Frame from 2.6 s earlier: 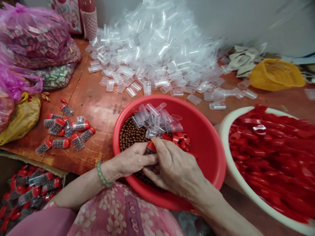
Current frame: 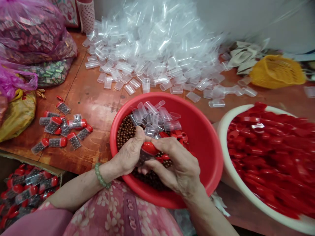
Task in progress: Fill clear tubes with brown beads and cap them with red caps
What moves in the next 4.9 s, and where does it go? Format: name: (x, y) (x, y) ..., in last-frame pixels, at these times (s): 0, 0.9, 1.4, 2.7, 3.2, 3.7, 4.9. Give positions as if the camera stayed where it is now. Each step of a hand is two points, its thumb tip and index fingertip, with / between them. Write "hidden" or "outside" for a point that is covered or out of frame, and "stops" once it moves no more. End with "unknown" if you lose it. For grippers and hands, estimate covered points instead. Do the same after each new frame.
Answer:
clear tube of brown beads: (145, 155) (143, 154) (146, 157) (151, 146) (150, 147) (151, 146) (146, 148)
red cap: (149, 147) (148, 145) hidden (156, 134) (155, 138) (161, 136) (148, 141)

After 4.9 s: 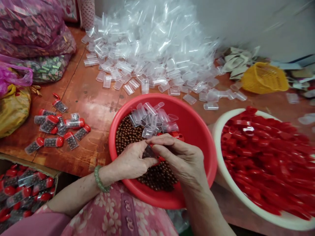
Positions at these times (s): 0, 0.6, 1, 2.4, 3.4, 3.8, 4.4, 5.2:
clear tube of brown beads: (149, 151) (150, 152) (151, 154) (143, 159) (45, 136) stops
red cap: (153, 144) (156, 146) (155, 149) (146, 150) (53, 136) stops
clear tube of brown beads: hidden hidden hidden hidden (148, 130) (137, 136) (137, 151) (147, 145)
left hand: (159, 160)/(165, 143) (155, 159)/(158, 153) (156, 162)/(157, 156) (144, 142)/(149, 156) (128, 136)/(132, 130) (132, 135)/(138, 133) (132, 153)/(144, 141) (153, 152)/(155, 147)
right hand: (153, 146)/(151, 143) (154, 148)/(154, 143) (154, 150)/(154, 146) (133, 162)/(139, 146) (145, 134)/(145, 128) (135, 135)/(137, 138) (132, 146)/(134, 146) (163, 154)/(154, 146)

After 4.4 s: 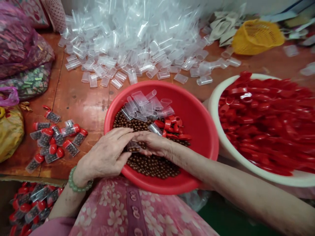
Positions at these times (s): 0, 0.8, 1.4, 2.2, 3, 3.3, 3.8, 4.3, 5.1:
clear tube of brown beads: (136, 146) (146, 140) (142, 146) (150, 146) (147, 141) (144, 138) (143, 135) (145, 142) (147, 142)
red cap: hidden hidden hidden (168, 139) (183, 137) (193, 140) (166, 146) (162, 145) (160, 134)
left hand: (129, 150)/(138, 135) (148, 145)/(149, 139) (150, 153)/(156, 143) (163, 152)/(157, 143) (157, 156)/(150, 133) (158, 149)/(145, 129) (156, 140)/(148, 132) (163, 146)/(153, 139) (161, 146)/(163, 135)
right hand: (130, 142)/(132, 142) (159, 145)/(149, 138) (145, 149)/(145, 143) (170, 148)/(158, 144) (170, 132)/(168, 123) (180, 130)/(183, 124) (166, 149)/(166, 143) (157, 147)/(151, 139) (155, 135)/(160, 126)

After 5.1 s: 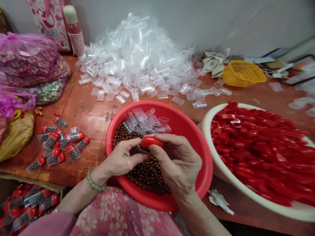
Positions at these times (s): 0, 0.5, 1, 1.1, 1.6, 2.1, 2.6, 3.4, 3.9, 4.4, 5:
clear tube of brown beads: (143, 148) (143, 147) (139, 146) (139, 146) (139, 146) (136, 145) (134, 150) (53, 163) stops
red cap: (152, 142) (154, 140) (148, 140) (146, 139) (143, 142) (140, 140) (136, 144) (61, 164) stops
clear tube of brown beads: hidden hidden hidden hidden hidden hidden hidden (150, 144) (139, 148) (131, 150) (138, 147)
left hand: (156, 156)/(159, 148) (155, 155)/(160, 148) (153, 154)/(159, 144) (151, 153)/(157, 145) (149, 154)/(153, 150) (151, 149)/(145, 152) (147, 153)/(143, 151) (120, 141)/(124, 134) (126, 141)/(132, 140) (124, 141)/(131, 135) (146, 156)/(150, 146)
right hand: (151, 145)/(156, 138) (154, 145)/(162, 140) (147, 144)/(152, 141) (147, 144)/(151, 141) (145, 149)/(144, 142) (133, 152)/(135, 133) (131, 159)/(133, 137) (150, 149)/(148, 139) (148, 153)/(144, 153) (133, 157)/(125, 150) (148, 157)/(145, 151)

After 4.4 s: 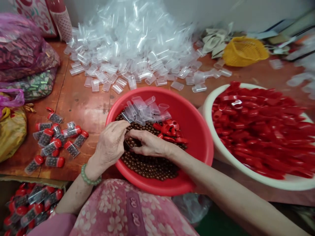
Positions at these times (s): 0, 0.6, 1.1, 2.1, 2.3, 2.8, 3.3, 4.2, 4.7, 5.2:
clear tube of brown beads: (131, 141) (139, 137) (143, 146) (143, 148) (143, 146) (141, 142) (133, 134) (136, 132) (139, 138) (138, 140)
red cap: hidden hidden (164, 133) hidden hidden (167, 135) (156, 129) (153, 134) (143, 130) (141, 132)
left hand: (124, 133)/(131, 126) (148, 146)/(151, 136) (151, 149)/(154, 144) (154, 157)/(159, 152) (153, 154)/(155, 150) (154, 150)/(152, 146) (152, 139)/(142, 133) (149, 137)/(146, 131) (156, 144)/(152, 140) (155, 143)/(151, 144)
right hand: (134, 148)/(125, 142) (150, 147)/(147, 141) (168, 136)/(162, 135) (146, 151)/(145, 147) (148, 149)/(147, 145) (157, 144)/(154, 135) (163, 123)/(158, 113) (160, 137)/(147, 126) (146, 133)/(142, 129) (135, 150)/(138, 124)

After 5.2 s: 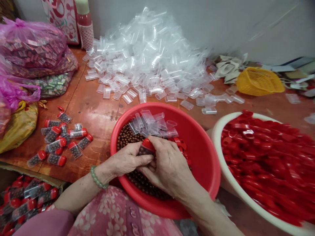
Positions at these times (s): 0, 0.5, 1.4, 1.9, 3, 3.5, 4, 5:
clear tube of brown beads: (145, 152) (143, 153) (70, 123) stops
red cap: (148, 144) (146, 147) (65, 117) stops
clear tube of brown beads: hidden hidden (141, 121) (139, 149) (140, 159) (149, 157) (146, 155) (154, 156)
left hand: (162, 159)/(157, 159) (161, 160)/(155, 160) (109, 136)/(107, 124) (127, 145)/(134, 143) (138, 163)/(143, 141) (151, 166)/(156, 155) (151, 162)/(158, 150) (162, 163)/(166, 161)
right hand: (139, 161)/(146, 136) (138, 162)/(143, 140) (146, 130)/(141, 120) (148, 159)/(138, 156) (140, 167)/(131, 154) (150, 168)/(138, 151) (148, 164)/(143, 153) (176, 158)/(173, 157)

